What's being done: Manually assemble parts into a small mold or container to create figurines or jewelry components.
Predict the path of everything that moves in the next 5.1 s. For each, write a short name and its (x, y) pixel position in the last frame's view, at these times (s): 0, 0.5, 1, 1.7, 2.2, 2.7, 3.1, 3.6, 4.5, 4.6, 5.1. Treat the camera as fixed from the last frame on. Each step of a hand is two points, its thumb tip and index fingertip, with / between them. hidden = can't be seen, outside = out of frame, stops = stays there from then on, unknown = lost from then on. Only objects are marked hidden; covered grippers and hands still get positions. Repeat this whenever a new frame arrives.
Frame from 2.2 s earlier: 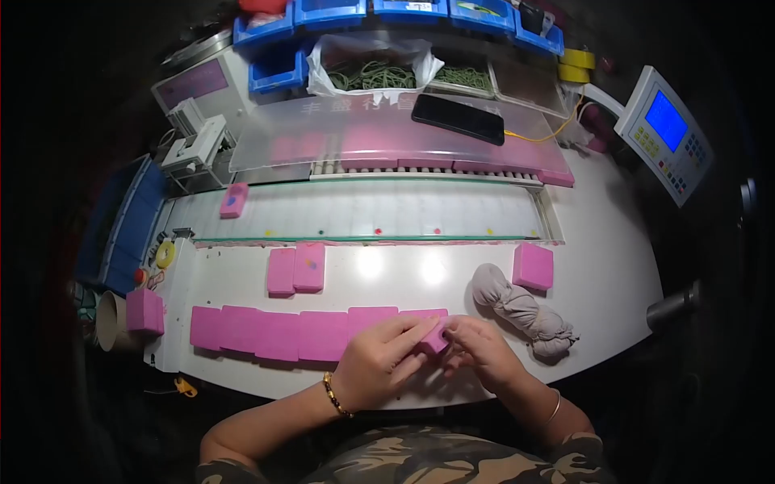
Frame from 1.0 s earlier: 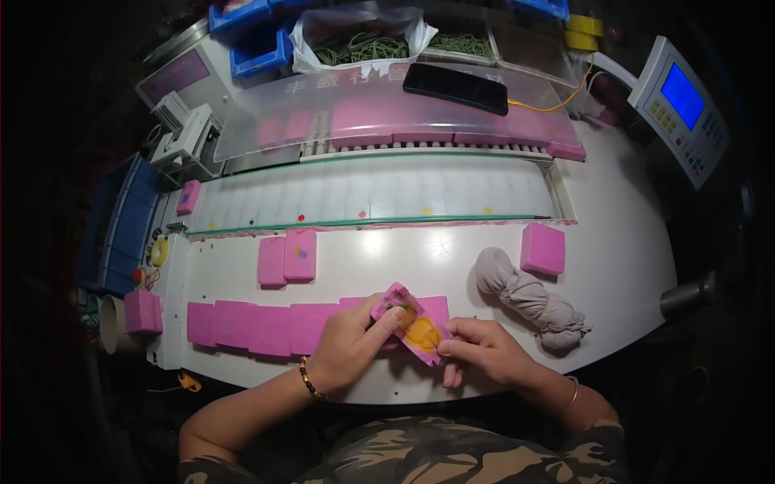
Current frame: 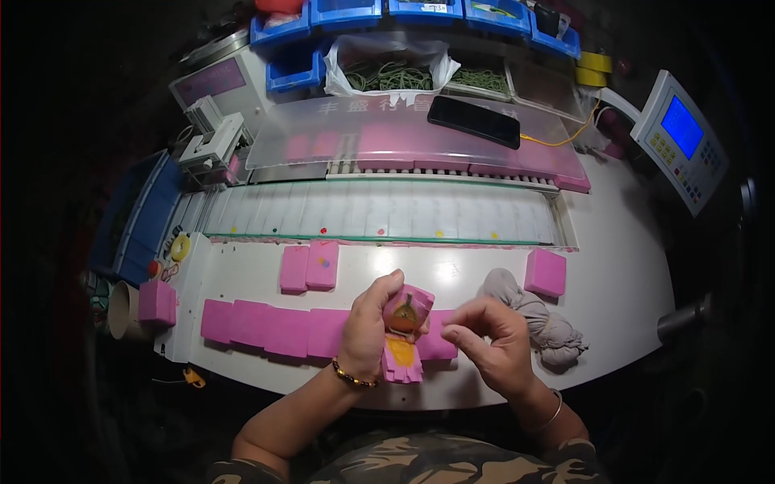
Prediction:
pink rubber mold: (406, 334) (410, 335) (418, 365) (428, 338) (478, 138) (474, 268) (420, 298) (408, 309) (416, 301) (411, 302) (403, 266)
knotted gray cloth pouch: (538, 321) (538, 321) (538, 321) (538, 321) (538, 321) (513, 304) (545, 235) (475, 295) (524, 326) stops
green wax frame casting: (404, 316) (410, 317) (443, 303) (429, 284) hidden hidden hidden hidden hidden hidden hidden
left hand: (394, 275)/(415, 295) (401, 273)/(412, 303) (432, 319)/(439, 322) (428, 300)/(431, 293) (492, 100)/(495, 124) (474, 212)/(481, 240) (401, 245)/(437, 258) (393, 247)/(410, 231) (418, 295)/(413, 283) (415, 307)/(413, 287) (405, 291)/(392, 262)
right hand: (442, 337)/(439, 327) (428, 327)/(436, 313) (455, 334)/(452, 331) (459, 310)/(458, 318) (497, 320)/(501, 309) (507, 329)/(502, 281) (549, 275)/(555, 218) (488, 334)/(468, 292) (436, 326)/(439, 290) (426, 315)/(431, 292) (415, 285)/(430, 266)

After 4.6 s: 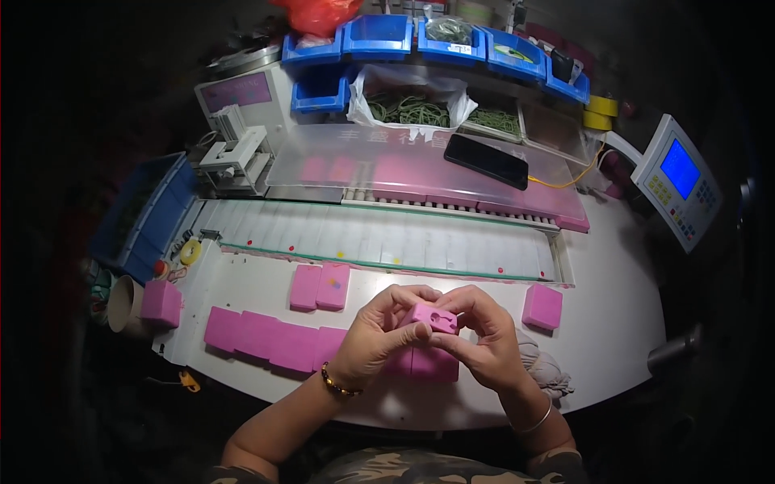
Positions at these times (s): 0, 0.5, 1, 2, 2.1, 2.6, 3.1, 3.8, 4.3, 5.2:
pink rubber mold: (430, 322) (418, 291) (304, 214) (264, 214) stops
pink rubber mold with blue dot: (333, 286) (333, 286) (333, 286) (407, 331) (418, 349) (427, 355) (416, 348) (422, 357) (404, 344) (407, 355)
green wax frame casting: hidden hidden hidden hidden hidden hidden hidden (411, 340) (395, 324) (407, 331)
left hand: (424, 330)/(423, 311) (411, 316)/(401, 288) (312, 224)/(296, 215) (414, 342)/(415, 311) (423, 362)/(426, 331) (428, 380)/(422, 344) (410, 339)/(414, 335) (405, 329)/(416, 331) (371, 297)/(419, 316) (384, 298)/(412, 316)
right hand: (431, 338)/(438, 317) (422, 311)/(436, 294) (420, 321)/(425, 303) (434, 334)/(425, 341) (441, 334)/(429, 353) (444, 355)/(428, 362) (435, 354)/(415, 359) (455, 379)/(439, 388) (436, 379)/(416, 387) (439, 350)/(452, 331)

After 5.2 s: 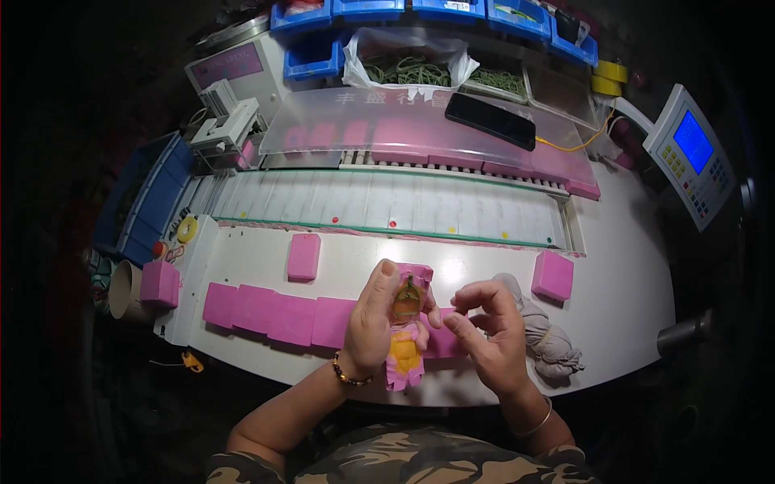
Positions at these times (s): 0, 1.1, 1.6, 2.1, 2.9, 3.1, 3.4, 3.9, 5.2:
pink rubber mold with blue dot: (408, 327) (391, 305) (433, 320) (446, 315) (460, 300) (460, 300) (460, 303) (415, 308) (419, 296)
knotted gray cloth pouch: (539, 330) (539, 330) (539, 330) (539, 330) (539, 330) (539, 330) (539, 330) (539, 330) (435, 330)
green wax frame casting: (408, 300) (439, 296) stops
left hand: (384, 264)/(415, 283) (344, 262)/(387, 272) (432, 272)/(447, 285) (419, 277)/(429, 302) (432, 328)/(431, 319) (429, 328)/(426, 322) (399, 291)/(397, 287) (399, 272)/(447, 284) (413, 277)/(447, 293)
right hand: (444, 321)/(458, 300) (409, 348)/(406, 317) (415, 363)/(422, 352) (447, 340)/(448, 316) (459, 336)/(458, 324) (458, 336)/(458, 327) (468, 335)/(466, 320) (432, 367)/(431, 339) (470, 353)/(432, 331)

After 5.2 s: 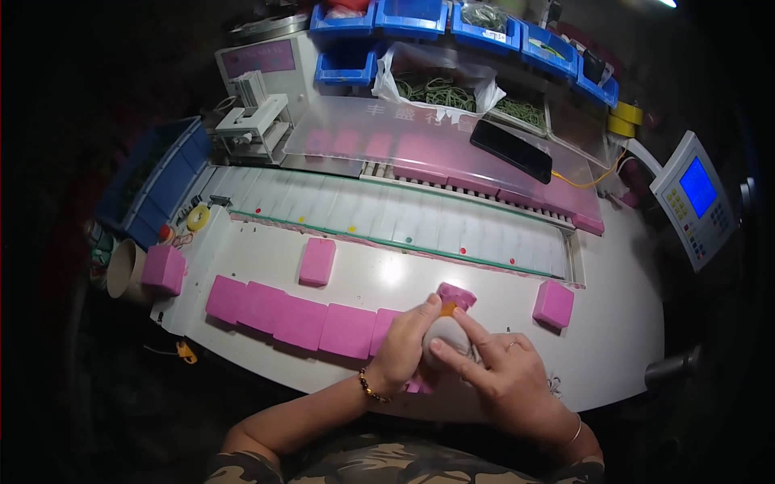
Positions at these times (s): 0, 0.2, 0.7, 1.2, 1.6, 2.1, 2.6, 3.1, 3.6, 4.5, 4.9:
pink rubber mold with blue dot: (446, 310) (415, 303) (392, 264) (476, 288) (473, 274) (388, 209) (353, 190) (327, 182) stops
pink rubber mold: (317, 261) (317, 261) (317, 261) (317, 261) (317, 261) (317, 261) (317, 261) (357, 267) (453, 348) (443, 341) (442, 346)
knotted gray cloth pouch: (451, 344) (514, 316) (517, 321) (550, 335) stops
left hand: (429, 292)/(457, 311) (396, 271)/(430, 286) (359, 245)/(397, 237) (428, 300)/(441, 281) (433, 294)/(422, 268) (387, 230)/(371, 213) (352, 212)/(328, 189) (365, 284)/(356, 248) (441, 367)/(442, 346) (431, 330)/(434, 326) (427, 335)/(432, 328)
right hand: (475, 369)/(443, 345) (495, 355)/(473, 326) (526, 343)/(509, 311) (446, 323)/(456, 294) (454, 296)/(469, 286) (469, 280)/(475, 267) (461, 287)/(467, 274) (460, 297)/(467, 283) (465, 353)/(457, 360) (457, 354)/(438, 358) (462, 364)/(445, 367)

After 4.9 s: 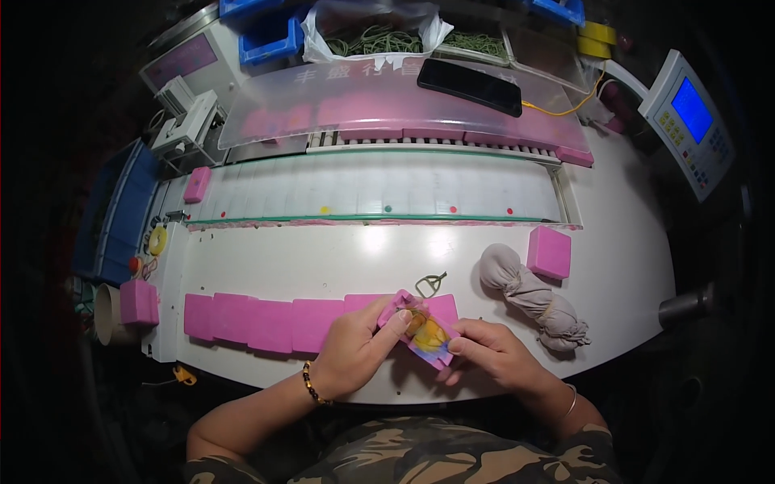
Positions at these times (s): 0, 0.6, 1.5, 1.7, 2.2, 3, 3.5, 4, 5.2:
pink rubber mold: (420, 332) (407, 342) (391, 370) (388, 357) (400, 381) (404, 383) (410, 381) (418, 378) (421, 392)
green wax frame casting: (413, 317) (396, 304) (403, 316) (406, 313) (454, 291) (447, 299) (443, 293) (424, 301) (447, 323)
left hand: (404, 316)/(412, 305) (367, 279)/(410, 290) (388, 274)/(411, 301) (379, 260)/(410, 291) (408, 305)/(423, 296) (414, 317)/(423, 303) (418, 319)/(424, 302) (427, 322)/(428, 314) (440, 338)/(451, 325)
right hand: (451, 342)/(434, 346) (453, 354)/(430, 368) (422, 318)/(420, 301) (436, 317)/(438, 304) (473, 294)/(478, 287) (464, 304)/(472, 295) (458, 306)/(466, 301) (443, 321)/(448, 313) (451, 336)/(441, 339)

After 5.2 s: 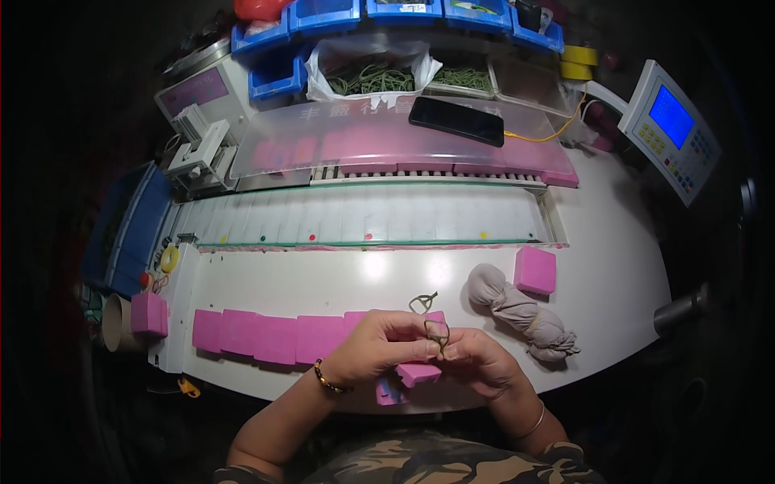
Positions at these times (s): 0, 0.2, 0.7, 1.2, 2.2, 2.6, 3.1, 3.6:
pink rubber mold: (407, 380) (412, 381) (434, 332) (500, 127) (436, 325) (420, 301) (355, 284) (397, 322)
knotted gray cloth pouch: (521, 313) (521, 313) (521, 313) (521, 313) (446, 321) (427, 339) (491, 315) (537, 322)
green wax frame casting: (437, 335) (445, 350) (449, 293) hidden hidden hidden hidden hidden
left hand: (430, 348)/(440, 337) (435, 359)/(447, 352) (443, 309)/(443, 306) (505, 107)/(508, 127) (408, 264)/(438, 267) (403, 272)/(425, 256) (362, 244)/(373, 249) (414, 321)/(412, 299)
right hand: (441, 347)/(433, 351) (447, 364)/(434, 366) (468, 341)/(468, 357) (475, 341)/(475, 332) (484, 337)/(466, 299) (464, 352)/(440, 319) (506, 335)/(491, 293) (427, 328)/(436, 304)

